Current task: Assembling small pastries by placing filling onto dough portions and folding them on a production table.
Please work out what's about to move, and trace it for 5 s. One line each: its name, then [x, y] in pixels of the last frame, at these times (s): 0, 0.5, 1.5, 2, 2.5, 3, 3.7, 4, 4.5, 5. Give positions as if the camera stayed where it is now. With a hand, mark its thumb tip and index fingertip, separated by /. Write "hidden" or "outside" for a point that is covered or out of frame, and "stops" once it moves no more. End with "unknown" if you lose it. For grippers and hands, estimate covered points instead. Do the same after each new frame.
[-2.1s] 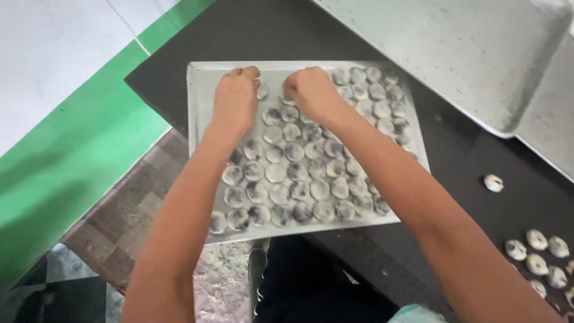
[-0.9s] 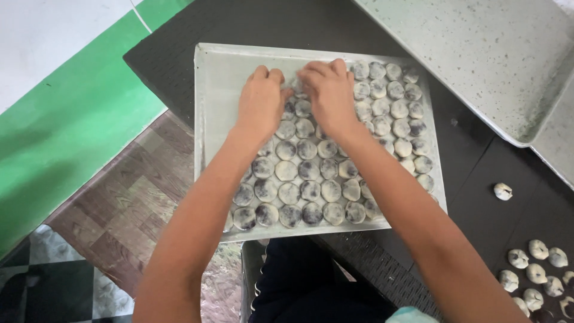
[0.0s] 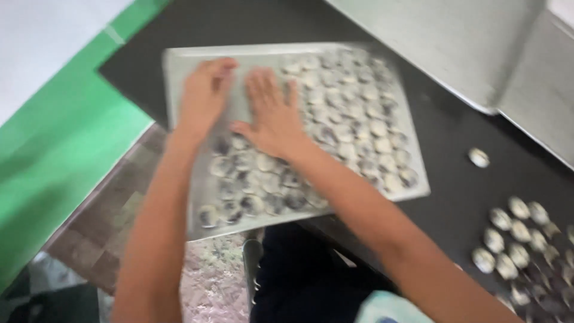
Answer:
filled dough ball: hidden [481, 285] [261, 75] [253, 67] [250, 65] hidden hidden hidden [246, 73] [246, 73]
filled dough ball: [479, 158] [416, 127] [284, 62] [265, 65] hidden hidden hidden hidden [264, 71] [264, 71]
filled dough ball: [500, 219] [500, 219] [500, 219] [500, 219] [500, 219] [500, 219] [500, 219] [500, 219] [377, 183] [232, 128]
filled dough ball: [486, 265] [486, 265] [486, 265] [486, 265] [486, 265] [486, 265] [486, 265] [489, 270] [387, 232] [212, 135]
left hand: [228, 77]/[235, 64] [454, 216]/[450, 212] [261, 73]/[255, 66] [257, 75]/[254, 59] [248, 68]/[246, 53] [229, 75]/[234, 73] [483, 253]/[479, 244] [486, 271]/[479, 266] [389, 240]/[381, 240] [204, 128]/[207, 119]
right hand: [231, 126]/[249, 77] [477, 164]/[471, 148] [280, 68]/[275, 55] [268, 64]/[261, 58] [249, 88]/[261, 53] [238, 95]/[246, 62] [388, 152]/[386, 131] [498, 224]/[502, 214] [373, 187]/[373, 173] [233, 117]/[227, 111]

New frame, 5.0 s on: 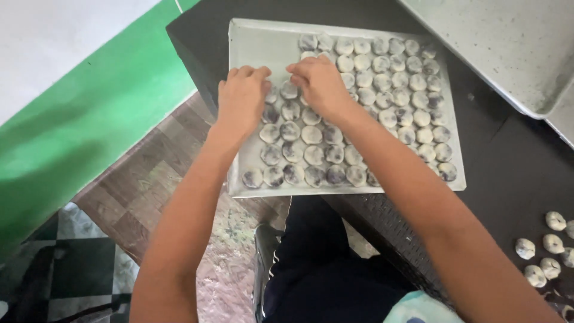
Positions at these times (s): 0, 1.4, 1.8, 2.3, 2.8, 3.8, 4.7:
left hand: [265, 84]/[267, 76] [275, 86]/[273, 77] [254, 82]/[262, 73] [229, 197]/[226, 182] [233, 206]/[230, 193] [239, 213]/[242, 203] [261, 216]/[264, 206]
right hand: [292, 78]/[287, 72] [320, 97]/[320, 73] [281, 111]/[295, 78] [254, 229]/[271, 169] [244, 220]/[268, 157] [307, 221]/[329, 165] [281, 170]/[308, 120]

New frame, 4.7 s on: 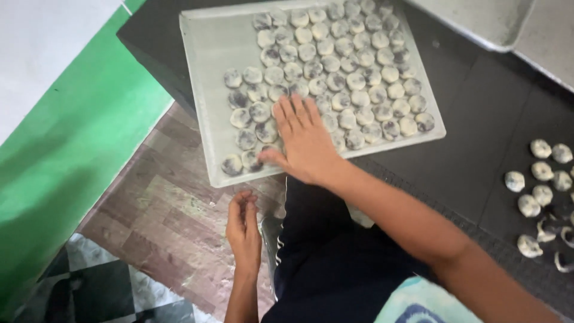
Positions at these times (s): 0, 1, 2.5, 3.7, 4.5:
filled dough ball: [515, 181] [515, 181] hidden [193, 154] [222, 130]
filled dough ball: [528, 205] [528, 205] hidden [222, 149] [225, 149]
left hand: [249, 207]/[250, 196] [235, 207]/[237, 198] [538, 187]/[537, 178] [195, 153]/[194, 145] [231, 151]/[219, 139]
right hand: [258, 158]/[274, 104] [249, 82]/[264, 36] [517, 209]/[538, 206] [222, 149]/[216, 135] [247, 141]/[240, 138]

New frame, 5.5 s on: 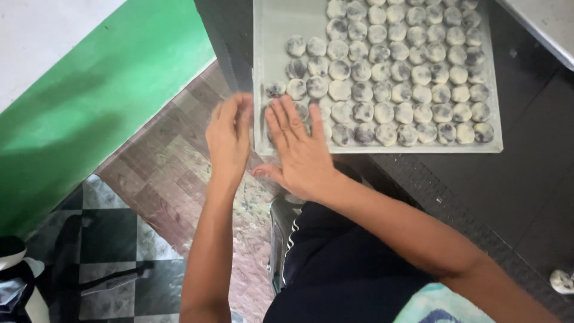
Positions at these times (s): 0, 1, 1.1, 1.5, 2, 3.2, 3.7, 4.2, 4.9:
filled dough ball: outside outside outside outside outside outside [559, 177] [497, 173] [258, 174]
filled dough ball: outside outside outside outside outside outside outside [515, 80] [271, 63]
left hand: [251, 107]/[252, 95] [241, 87]/[235, 55] [234, 102]/[228, 73] [248, 108]/[252, 93] [277, 84]/[267, 71] [455, 138]/[452, 118] outside [495, 174]/[494, 171] [259, 175]/[257, 158]
right hand: [249, 170]/[267, 105] [254, 132]/[269, 76] [251, 136]/[266, 81] [253, 183]/[268, 118] [252, 193]/[270, 130] [418, 123]/[427, 98] outside [500, 97]/[509, 72] [268, 60]/[270, 54]

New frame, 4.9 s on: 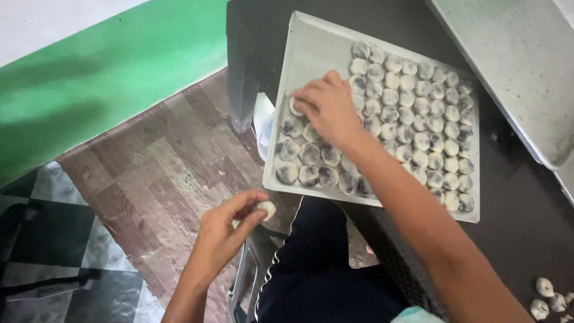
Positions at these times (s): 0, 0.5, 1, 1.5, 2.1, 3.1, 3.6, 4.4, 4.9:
filled dough ball: [265, 211] [288, 140] [307, 83] [295, 83] hidden hidden [300, 85] stops
filled dough ball: [544, 287] [544, 287] [544, 287] [544, 287] [544, 287] [565, 291] [480, 212] [323, 66] [323, 67]
filled dough ball: [539, 309] [539, 309] [539, 309] [539, 309] [539, 309] [447, 213] [399, 163] [329, 75] [330, 76]
left hand: [268, 213]/[268, 195] [287, 95]/[288, 80] [305, 86]/[308, 76] [292, 70]/[298, 55] [280, 78]/[279, 66] [554, 286]/[556, 274] [375, 111]/[377, 105] [322, 59]/[319, 57] [323, 75]/[325, 65]
right hand: [294, 100]/[295, 95] [287, 134]/[297, 96] [324, 104]/[329, 77] [280, 119]/[301, 74] [259, 137]/[294, 89] [530, 299]/[540, 301] [403, 173]/[408, 153] [331, 63]/[338, 54] [331, 74]/[334, 60]

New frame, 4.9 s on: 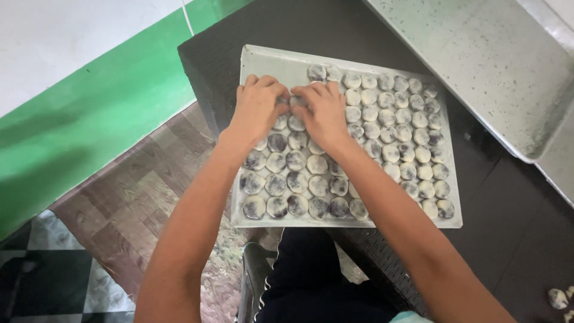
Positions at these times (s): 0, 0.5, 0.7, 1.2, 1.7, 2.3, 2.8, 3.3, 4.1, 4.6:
filled dough ball: [282, 100] hidden hidden hidden hidden [270, 102] stops
filled dough ball: [557, 298] [557, 298] [557, 298] [557, 298] [473, 233] [343, 132] [271, 82] stops
filled dough ball: outside outside outside outside outside [380, 197] [292, 82] [292, 86] hidden hidden
left hand: [284, 108]/[285, 97] [274, 94]/[278, 73] [284, 101]/[283, 79] [531, 287]/[530, 286] outside [344, 136]/[342, 129] [269, 78]/[263, 71] [275, 77]/[269, 71] [271, 74]/[273, 65] [243, 67]/[241, 47]
right hand: [292, 106]/[293, 91] [269, 125]/[293, 90] [256, 134]/[274, 100] [554, 262]/[545, 246] outside [375, 206]/[377, 184] [294, 73]/[292, 65] [289, 82]/[290, 77] [265, 113]/[289, 76] [245, 113]/[268, 72]

